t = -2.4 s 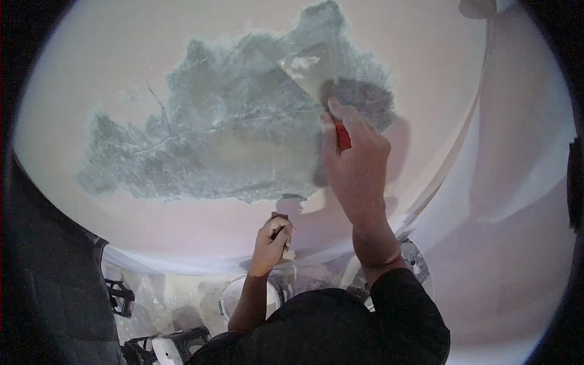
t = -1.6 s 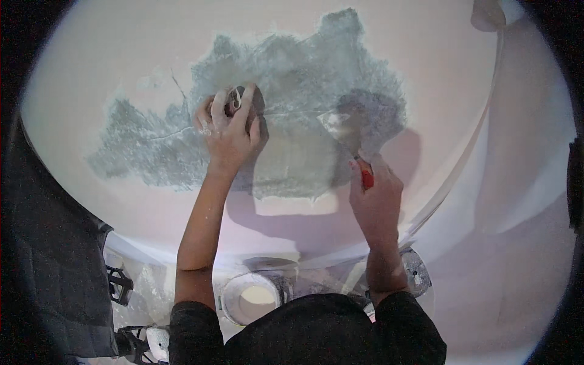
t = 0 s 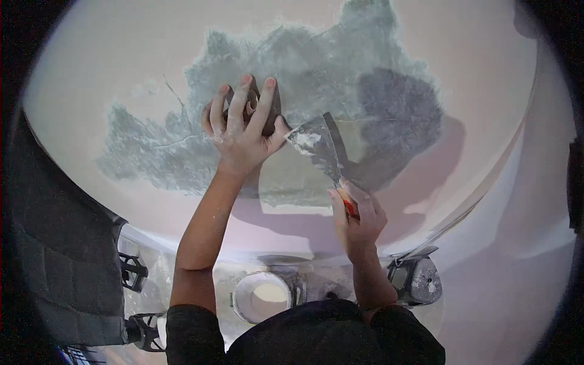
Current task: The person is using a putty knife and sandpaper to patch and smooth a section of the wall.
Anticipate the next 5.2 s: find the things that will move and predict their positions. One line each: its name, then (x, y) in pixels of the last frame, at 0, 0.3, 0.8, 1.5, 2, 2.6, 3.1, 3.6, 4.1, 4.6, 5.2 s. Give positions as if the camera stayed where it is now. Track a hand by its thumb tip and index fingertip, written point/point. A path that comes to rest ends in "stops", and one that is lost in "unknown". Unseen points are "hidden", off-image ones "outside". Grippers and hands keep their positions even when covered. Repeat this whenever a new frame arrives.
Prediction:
putty knife with red and orange handle: (332, 172) (369, 188) (356, 200) (389, 165) (361, 172) (306, 153) (265, 175) (199, 215) (186, 188) (182, 189) (171, 180)
folded dark brown sandpaper: (246, 106) (245, 108) (242, 110) (245, 107) (245, 106) (152, 161) (184, 219) (200, 260) (172, 229) (169, 232) (160, 242)
left hand: (276, 116)/(272, 84) (273, 118)/(270, 87) (270, 120)/(266, 87) (270, 118)/(264, 85) (277, 121)/(269, 88) (169, 166)/(161, 149) (191, 216)/(188, 212) (199, 250)/(205, 239) (173, 229)/(177, 206) (170, 233)/(176, 213) (165, 243)/(171, 227)
right hand: (333, 193)/(343, 184) (368, 206)/(379, 199) (352, 213)/(359, 211) (384, 181)/(386, 185) (363, 188)/(371, 191) (301, 174)/(308, 173) (264, 204)/(273, 212) (200, 231)/(205, 228) (182, 203)/(189, 197) (179, 204)/(184, 207) (168, 196)/(174, 199)

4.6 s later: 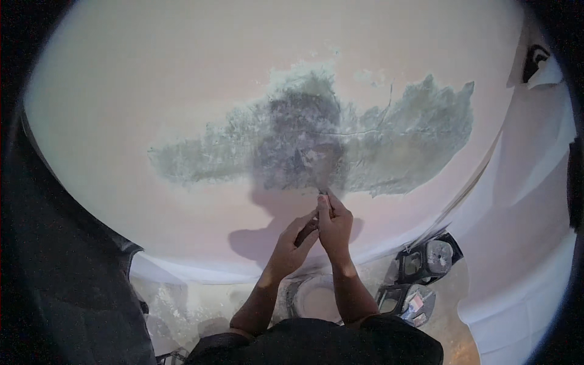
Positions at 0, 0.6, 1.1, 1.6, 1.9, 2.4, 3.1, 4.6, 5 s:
putty knife with red and orange handle: (322, 182) (317, 172) (324, 175) (326, 179) (328, 179) (327, 180) (320, 175) (313, 195) (312, 192)
folded dark brown sandpaper: (306, 232) (294, 247) (298, 246) (296, 251) (292, 254) (298, 254) (292, 252) (307, 232) (304, 214)
left hand: (312, 231)/(313, 208) (307, 244)/(308, 225) (311, 245)/(313, 230) (308, 250)/(311, 235) (307, 251)/(309, 237) (312, 252)/(315, 239) (306, 250)/(308, 236) (311, 206)/(316, 203) (311, 198)/(315, 196)
right hand: (323, 198)/(319, 202) (317, 189)/(315, 193) (323, 190)/(326, 183) (324, 195)/(325, 187) (326, 193)/(327, 194) (327, 194)/(327, 194) (318, 191)/(319, 191) (306, 150)/(306, 153) (310, 148)/(314, 156)

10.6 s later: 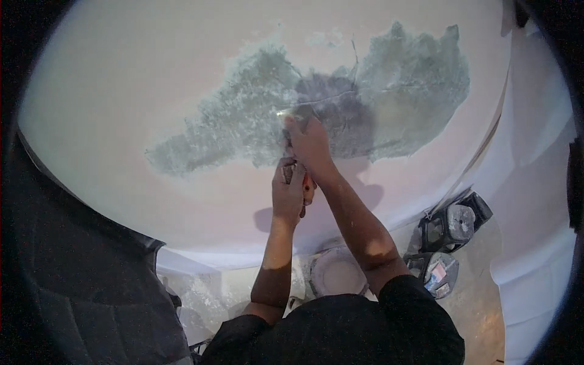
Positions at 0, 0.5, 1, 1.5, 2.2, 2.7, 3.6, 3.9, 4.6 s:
folded dark brown sandpaper: (288, 175) (296, 191) (288, 179) (287, 180) (290, 183) (289, 180) stops
left hand: (301, 162)/(302, 164) (309, 184)/(293, 176) (310, 176)/(298, 167) (305, 177)/(297, 166) (310, 184)/(302, 173) (306, 178)/(298, 168) (309, 180)/(299, 168) stops
right hand: (288, 118)/(293, 126) (281, 138)/(290, 129) (277, 117)/(280, 128) (279, 121)/(282, 136) (286, 127)/(290, 138) (281, 122)/(285, 134) stops

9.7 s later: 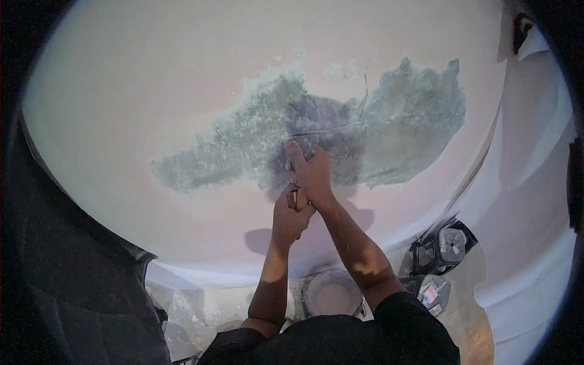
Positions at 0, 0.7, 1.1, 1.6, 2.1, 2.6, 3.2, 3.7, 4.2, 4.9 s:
putty knife with red and orange handle: (300, 180) (298, 179) (301, 183) (304, 184) (299, 182) (303, 179) (301, 202) (284, 253) (277, 245) (290, 263)
folded dark brown sandpaper: (292, 199) (288, 199) (292, 200) (296, 203) (291, 200) (294, 197) (288, 227) (306, 278) (322, 267) (314, 267)
left hand: (314, 202)/(307, 191) (310, 200)/(304, 191) (313, 205)/(308, 196) (318, 207)/(312, 195) (311, 205)/(305, 194) (316, 202)/(311, 191) (309, 228)/(300, 216) (306, 266)/(303, 259) (288, 257)/(291, 257) (310, 269)/(296, 267)
right hand: (292, 148)/(294, 158) (289, 146)/(291, 158) (294, 146)/(294, 165) (296, 149)/(298, 162) (291, 146)/(293, 162) (294, 143)/(298, 159) (313, 201)/(320, 198) (309, 287)/(317, 265) (322, 278)/(329, 270) (314, 274)/(314, 276)

